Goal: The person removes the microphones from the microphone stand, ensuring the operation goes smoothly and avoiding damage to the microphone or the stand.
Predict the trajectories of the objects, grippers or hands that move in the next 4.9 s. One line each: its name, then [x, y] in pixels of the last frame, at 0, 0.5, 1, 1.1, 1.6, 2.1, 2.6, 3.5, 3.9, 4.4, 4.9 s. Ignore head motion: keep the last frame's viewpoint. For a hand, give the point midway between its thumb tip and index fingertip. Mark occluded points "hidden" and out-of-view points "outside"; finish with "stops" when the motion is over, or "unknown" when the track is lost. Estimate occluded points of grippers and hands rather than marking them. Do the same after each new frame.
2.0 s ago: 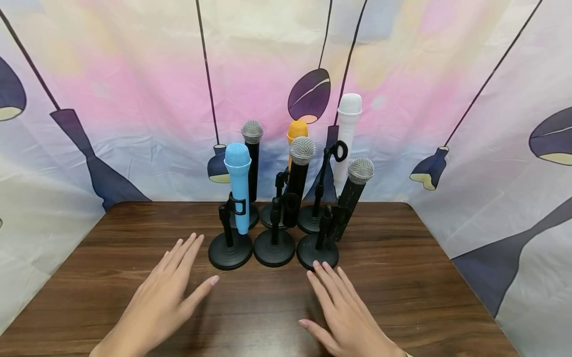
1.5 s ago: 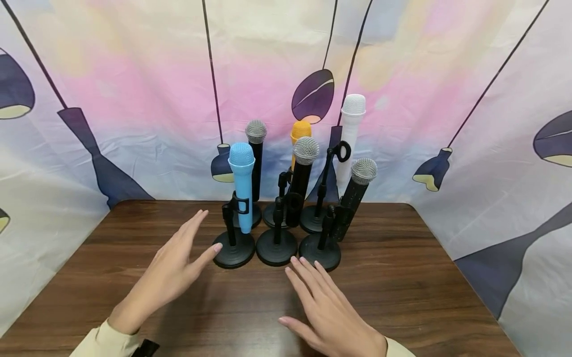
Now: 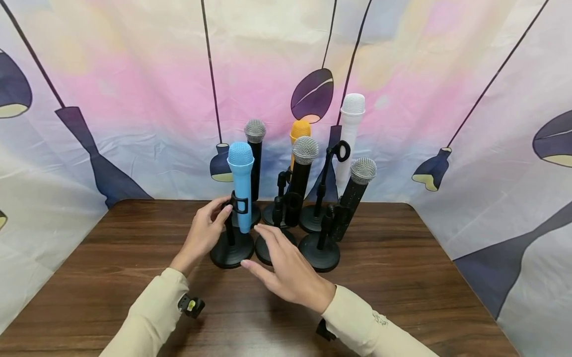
blue microphone: [242, 185] [242, 185] [242, 190] [243, 192] [243, 195] [248, 202] [254, 209] [269, 217] [279, 221] [290, 224] [295, 225]
black round-base microphone stand: [231, 236] [230, 236] [229, 241] [229, 243] [230, 246] [233, 254] [238, 263] [250, 273] [259, 275] [268, 278] [271, 279]
left hand: [224, 202] [225, 203] [224, 208] [223, 210] [224, 214] [227, 223] [233, 230] [250, 240] [261, 246] [270, 248] [274, 245]
right hand: [241, 244] [240, 216] [235, 198] [234, 197] [230, 204] [235, 212] [241, 219] [257, 227] [266, 229] [277, 233] [281, 234]

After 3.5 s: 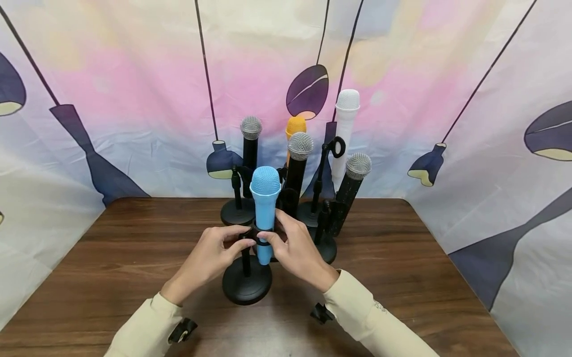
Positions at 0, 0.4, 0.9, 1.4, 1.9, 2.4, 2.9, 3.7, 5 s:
blue microphone: [265, 213] [275, 217] [286, 220] [290, 221] stops
black round-base microphone stand: [246, 268] [255, 270] [264, 273] stops
left hand: [246, 236] [257, 242] [266, 244] [270, 241] stops
right hand: [253, 223] [262, 225] [273, 229] [276, 229] [278, 227] stops

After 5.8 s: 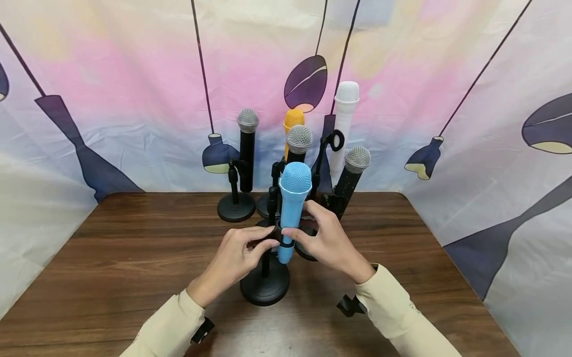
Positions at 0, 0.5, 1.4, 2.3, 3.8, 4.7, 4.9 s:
blue microphone: [290, 211] [290, 208] [291, 206] [291, 202] [291, 196] [293, 185] [295, 183]
right hand: [278, 219] [279, 219] [279, 218] [278, 218] [278, 214] [282, 209] [284, 206]

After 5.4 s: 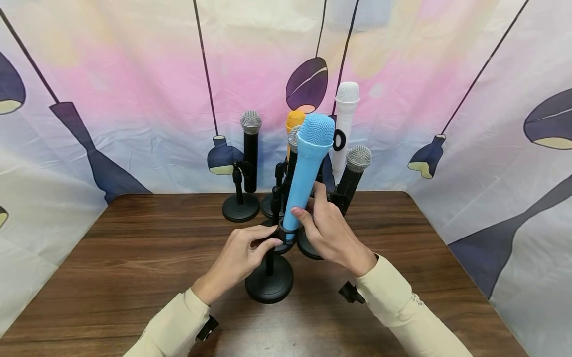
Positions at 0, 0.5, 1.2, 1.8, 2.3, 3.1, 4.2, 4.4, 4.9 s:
blue microphone: [304, 176] [315, 163] [333, 169] [342, 186] [351, 197] [369, 214] [366, 235] [365, 237] [362, 243]
black round-base microphone stand: [269, 267] [270, 266] [269, 266] [250, 262] [238, 257] [222, 250] [207, 240] [204, 238] [198, 232]
left hand: [274, 235] [271, 235] [268, 235] [246, 231] [229, 225] [209, 216] [193, 204] [191, 203] [184, 198]
right hand: [291, 198] [298, 185] [316, 193] [327, 206] [340, 215] [357, 228] [359, 241] [358, 243] [357, 247]

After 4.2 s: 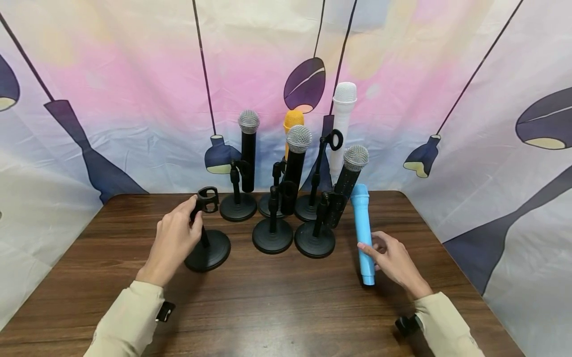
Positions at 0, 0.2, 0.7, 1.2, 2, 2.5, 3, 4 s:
blue microphone: [364, 234] [363, 236] [359, 242] stops
black round-base microphone stand: [205, 239] [203, 237] [196, 232] [191, 227] [188, 225] stops
left hand: [190, 204] [189, 203] [181, 197] [175, 194] [173, 191] [167, 207] [216, 230] [225, 175]
right hand: [356, 240] [355, 242] [354, 246] [352, 248] [351, 250] [360, 242] [346, 247] [284, 268]

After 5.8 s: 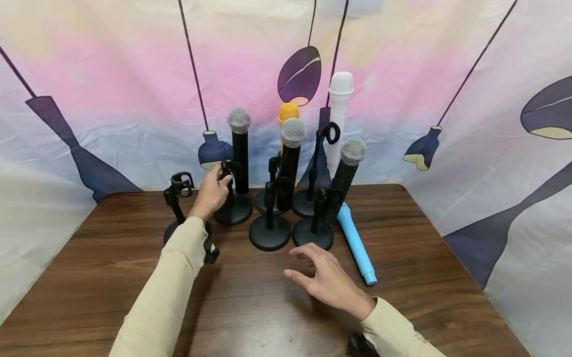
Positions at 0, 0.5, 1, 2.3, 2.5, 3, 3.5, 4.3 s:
black microphone with silver head: [240, 151] [239, 155] [239, 161] [234, 172] [233, 175] [234, 184] [237, 189] [249, 200]
black round-base microphone stand: [231, 196] [230, 203] [230, 208] [225, 223] [224, 228] [224, 236] [226, 241] [236, 254]
left hand: [220, 169] [217, 175] [218, 183] [209, 194] [212, 200] [214, 212] [216, 213] [229, 230]
right hand: [279, 263] [276, 258] [265, 233] [238, 187] [233, 186] [221, 192] [222, 200] [235, 209]

